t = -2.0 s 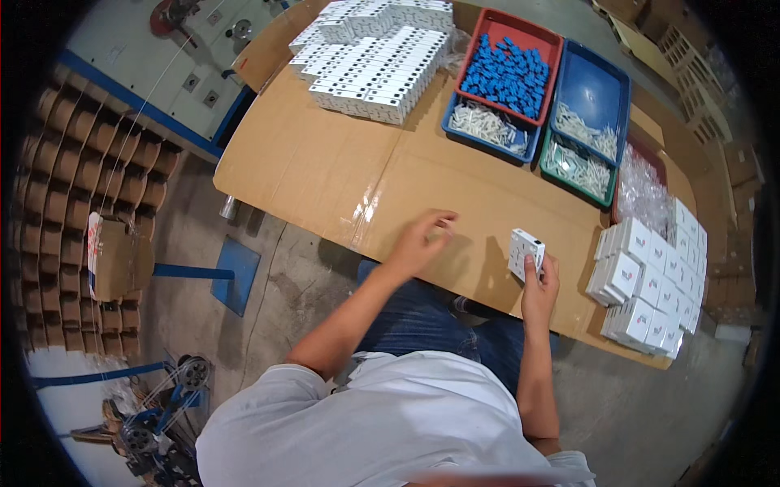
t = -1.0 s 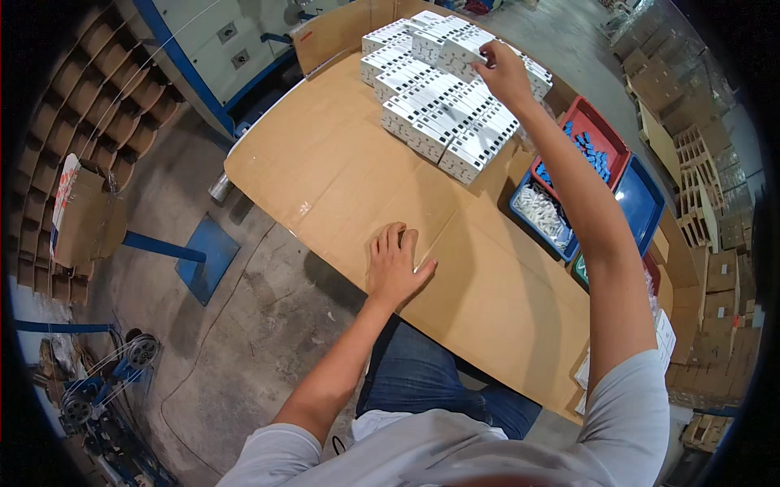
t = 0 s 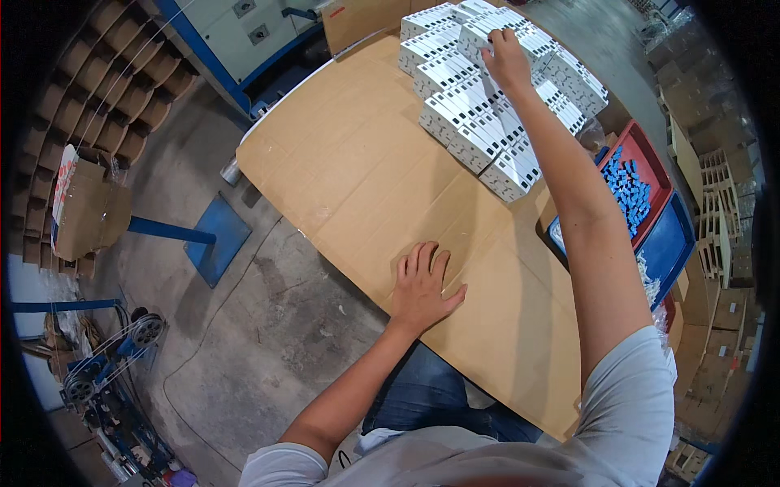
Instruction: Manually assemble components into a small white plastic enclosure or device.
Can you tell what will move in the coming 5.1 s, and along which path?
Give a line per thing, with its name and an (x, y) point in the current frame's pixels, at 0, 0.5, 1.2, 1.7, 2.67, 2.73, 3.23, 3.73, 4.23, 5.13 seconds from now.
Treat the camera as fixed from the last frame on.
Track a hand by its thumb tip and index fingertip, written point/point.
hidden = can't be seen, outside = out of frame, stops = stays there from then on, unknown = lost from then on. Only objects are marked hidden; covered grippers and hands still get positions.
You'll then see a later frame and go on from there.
small white plastic enclosure: (596, 103) (596, 103) (596, 103) (586, 124) (613, 113) (611, 113) (606, 108) (607, 109) (600, 105) (597, 103)
right hand: (481, 47)/(490, 38) (480, 49)/(487, 37) (509, 68)/(513, 48) (575, 133)/(570, 113) (594, 102)/(600, 97) (592, 101)/(599, 96) (588, 100)/(601, 94) (591, 99)/(598, 97) (587, 96)/(600, 95) (585, 95)/(598, 97)

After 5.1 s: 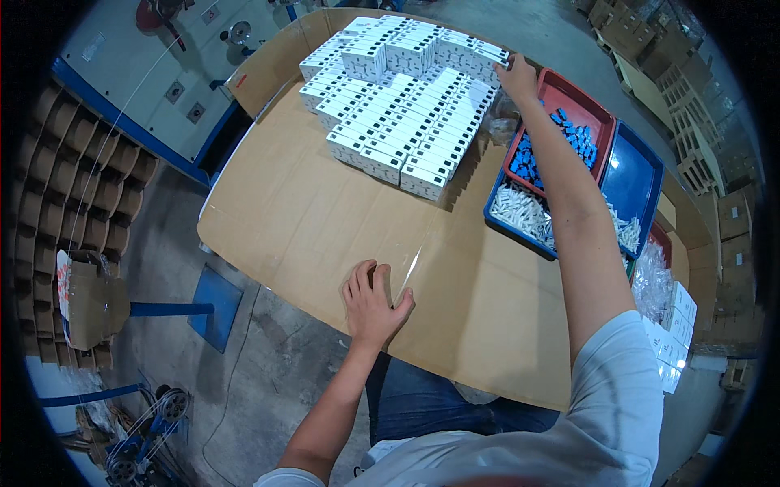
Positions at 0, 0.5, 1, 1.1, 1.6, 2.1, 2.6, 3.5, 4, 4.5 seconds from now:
left hand: (406, 293)/(385, 268) (407, 292)/(387, 268) (402, 289)/(381, 265) (400, 287)/(379, 263) (364, 259)/(358, 250) (418, 371)/(415, 356) (434, 387)/(432, 373) (462, 386)/(456, 383) stops
right hand: (493, 64)/(508, 60) (508, 82)/(521, 71) (526, 309)/(526, 303) (530, 340)/(529, 334) (534, 380)/(531, 375) (527, 391)/(524, 386) (521, 397)/(517, 390) (641, 393)/(639, 390) (649, 396)/(633, 405) (648, 401)/(634, 406)

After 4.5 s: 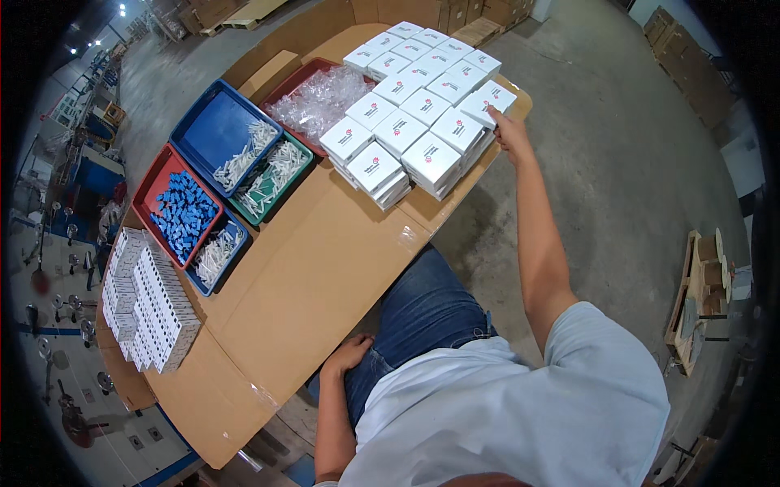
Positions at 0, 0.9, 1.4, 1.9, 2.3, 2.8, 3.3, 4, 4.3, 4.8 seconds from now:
white plastic enclosure with red logo: (481, 108) (501, 120) (512, 133) (467, 160) (340, 230) (279, 297) (272, 288) (282, 308) (268, 319) (249, 322)
left hand: (371, 339)/(370, 338) (371, 337)/(369, 336) (368, 334)/(368, 334) (363, 322)/(372, 319) (344, 287)/(358, 267) (271, 284)/(281, 251) (310, 284)/(264, 257) (266, 284)/(297, 277) (264, 286)/(290, 277) (263, 299)/(280, 281)
right hand: (487, 106)/(490, 126) (506, 118)/(504, 136) (516, 128)/(513, 146) (475, 144)/(476, 162) (373, 180)/(377, 202) (303, 244)/(318, 263) (307, 252)/(308, 248) (307, 257)/(314, 263) (285, 301)/(272, 281) (279, 322)/(258, 288)

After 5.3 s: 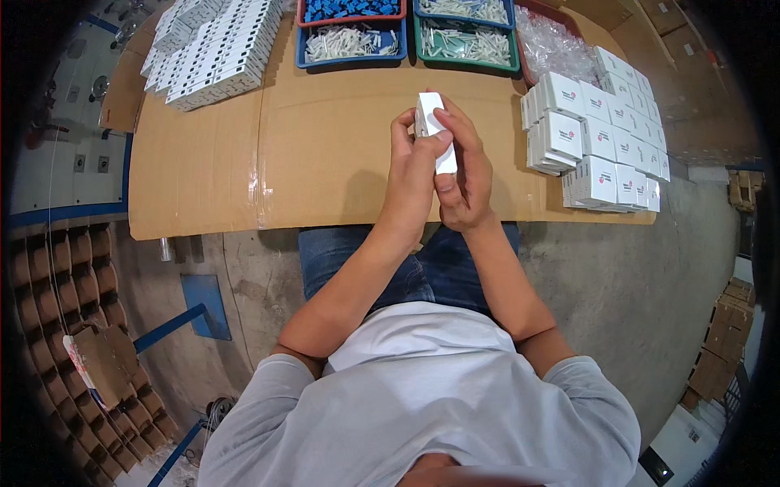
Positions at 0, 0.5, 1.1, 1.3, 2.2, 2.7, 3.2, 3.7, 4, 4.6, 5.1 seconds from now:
white plastic enclosure with red logo: (436, 134) (446, 142) (455, 148) (453, 149) (432, 141) (417, 148) (464, 153) (450, 160) (452, 163) (447, 169) (442, 169)
left hand: (435, 132)/(428, 114) (443, 140)/(438, 122) (455, 150)/(449, 127) (453, 151)/(447, 128) (425, 139)/(436, 126) (434, 160)/(382, 91) (450, 183)/(405, 86) (435, 149)/(448, 139) (434, 158)/(451, 144) (429, 170)/(448, 152) (427, 167)/(443, 147)
right hand: (442, 174)/(439, 111) (458, 183)/(448, 117) (475, 193)/(451, 126) (475, 192)/(449, 127) (459, 179)/(431, 118) (473, 128)/(454, 128) (474, 169)/(468, 109) (442, 202)/(450, 134) (445, 210)/(449, 136) (448, 222)/(441, 151) (459, 209)/(440, 148)

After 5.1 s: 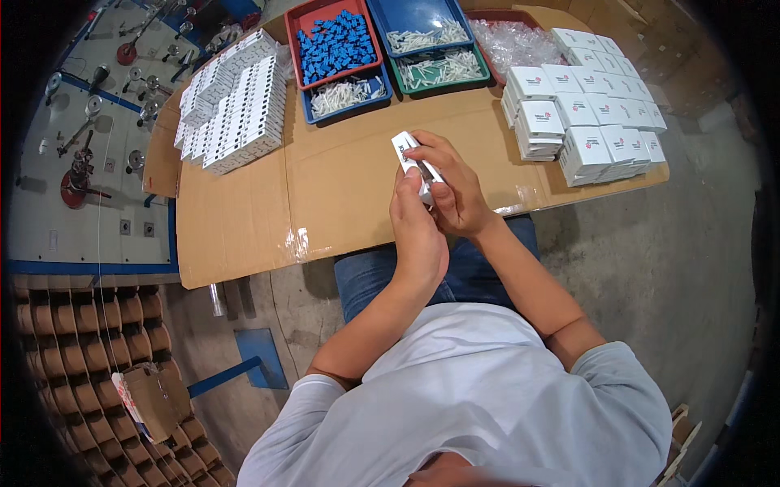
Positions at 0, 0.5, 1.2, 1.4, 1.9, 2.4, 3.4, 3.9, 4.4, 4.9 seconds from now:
white plastic enclosure with red logo: (417, 167) (413, 160) (385, 170) (388, 168) (391, 172) (389, 178) (325, 82) (348, 76) (329, 118) (302, 166)
left hand: (405, 168)/(420, 153) (398, 158)/(412, 146) (353, 160)/(384, 149) (352, 160)/(391, 146) (363, 166)/(399, 150) (358, 171)/(391, 154) (221, 114)/(333, 51) (261, 93)/(371, 53) (239, 132)/(301, 98) (217, 235)/(279, 130)
right hand: (432, 190)/(410, 151) (439, 153)/(401, 127) (398, 201)/(382, 161) (397, 198)/(382, 157) (405, 191)/(394, 153) (412, 182)/(392, 155) (378, 105)/(354, 36) (385, 104)/(374, 36) (358, 143)/(336, 78) (340, 188)/(296, 126)

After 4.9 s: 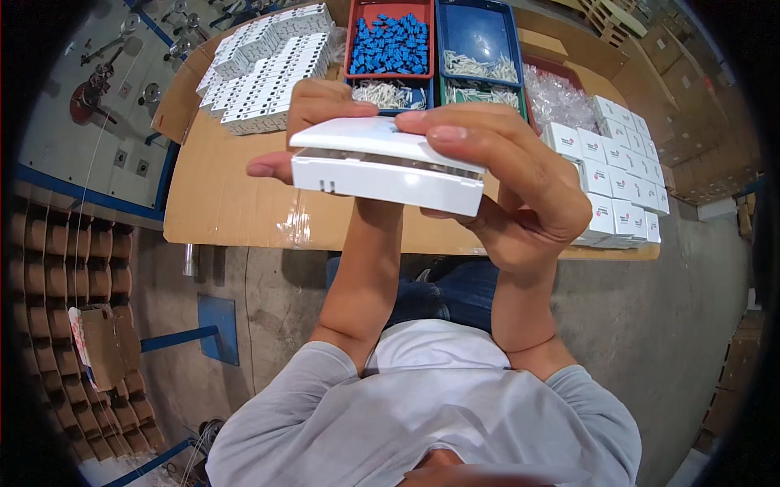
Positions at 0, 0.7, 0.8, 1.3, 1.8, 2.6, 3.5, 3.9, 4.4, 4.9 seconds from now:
white plastic enclosure with red logo: (388, 163) (408, 133) (423, 115) (418, 96) (413, 89) (393, 108) (397, 137) (405, 144) (410, 114) (423, 111)
left hand: (250, 199)/(359, 115) (287, 96)/(384, 56) (335, 81)/(436, 64) (361, 77)/(427, 60) (402, 119)/(379, 52) (370, 173)/(366, 71) (375, 208)/(359, 97) (394, 212)/(358, 96) (424, 161)/(361, 81) (355, 99)/(423, 86)
right hand: (427, 201)/(432, 131) (443, 176)/(443, 127) (461, 152)/(459, 111) (470, 145)/(470, 96) (431, 141)/(434, 76) (399, 154)/(406, 80) (430, 179)/(408, 105) (445, 188)/(417, 117) (438, 146)/(422, 90) (483, 136)/(481, 94)

